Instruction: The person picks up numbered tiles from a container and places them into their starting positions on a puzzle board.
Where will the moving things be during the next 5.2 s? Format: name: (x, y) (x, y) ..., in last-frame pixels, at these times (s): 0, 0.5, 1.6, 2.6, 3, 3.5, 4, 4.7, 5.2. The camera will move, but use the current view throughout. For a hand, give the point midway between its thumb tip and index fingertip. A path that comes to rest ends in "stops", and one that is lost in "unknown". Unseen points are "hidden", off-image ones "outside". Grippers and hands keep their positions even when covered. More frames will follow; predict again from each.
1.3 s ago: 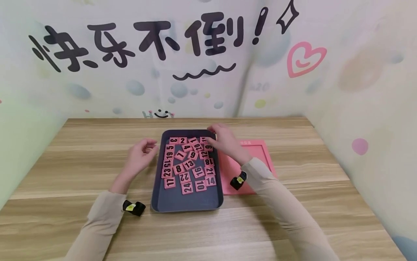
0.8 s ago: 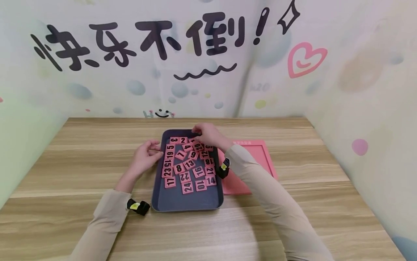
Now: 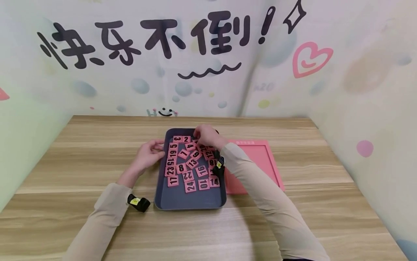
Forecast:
pink number 1 tile: (196, 141) (198, 142) (200, 135) (232, 138) (235, 147) (231, 151) (229, 150) stops
right hand: (194, 140) (196, 142) (202, 138) (232, 140) (235, 150) (233, 155) (232, 155) (226, 143) (197, 131)

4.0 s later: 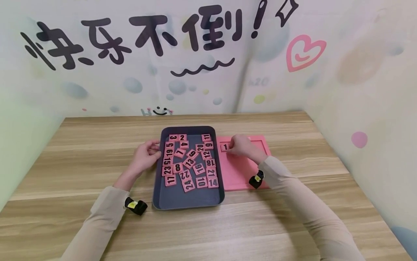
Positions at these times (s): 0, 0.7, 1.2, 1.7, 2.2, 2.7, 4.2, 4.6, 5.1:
pink number 2 tile: (182, 137) (182, 137) (182, 137) (182, 137) (182, 138) (183, 140) (213, 136) (234, 141) (234, 144)
right hand: (228, 152) (222, 140) (192, 130) (179, 133) (179, 136) (179, 138) (212, 135) (232, 141) (234, 143)

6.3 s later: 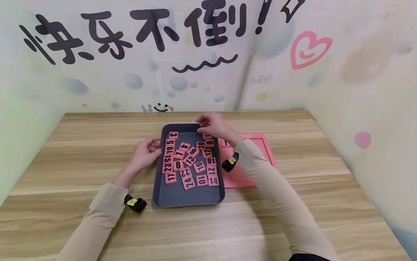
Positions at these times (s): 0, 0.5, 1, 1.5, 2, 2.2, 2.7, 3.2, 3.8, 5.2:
pink number 3 tile: (173, 135) (173, 135) (172, 135) (173, 136) (174, 137) (177, 134) (206, 134) (237, 148) (244, 154) (242, 141)
right hand: (197, 126) (177, 130) (172, 135) (172, 136) (173, 138) (177, 135) (206, 136) (237, 147) (246, 153) (245, 143)

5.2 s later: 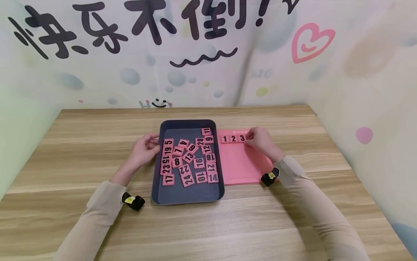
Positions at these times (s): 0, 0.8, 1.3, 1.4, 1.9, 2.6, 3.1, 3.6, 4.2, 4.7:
pink number 4 tile: (183, 144) (183, 144) (183, 144) (183, 144) (183, 143) (183, 141) (195, 130) (231, 138) (248, 155) (250, 155)
right hand: (244, 140) (213, 130) (185, 134) (184, 134) (182, 141) (182, 142) (195, 131) (230, 139) (247, 155) (247, 155)

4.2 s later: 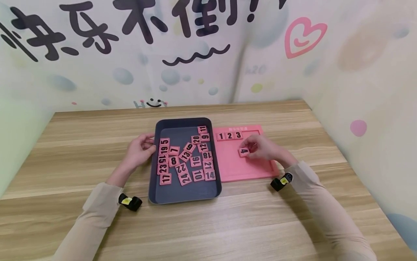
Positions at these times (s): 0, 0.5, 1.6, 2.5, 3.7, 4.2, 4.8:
pink number 4 tile: (244, 152) (245, 152) (248, 136) (246, 134) stops
right hand: (243, 152) (243, 152) (250, 137) (248, 136) (169, 130) (163, 140) (164, 140)

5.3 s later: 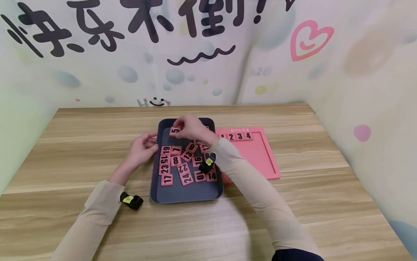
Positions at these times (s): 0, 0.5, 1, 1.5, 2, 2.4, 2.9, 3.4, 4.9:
pink number 5 tile: (175, 131) (217, 129) (246, 145) (249, 151) (250, 152) (255, 151) (261, 146) (259, 141) hidden
right hand: (174, 132) (214, 130) (243, 147) (248, 153) (249, 154) (256, 152) (262, 147) (260, 142) (229, 129)

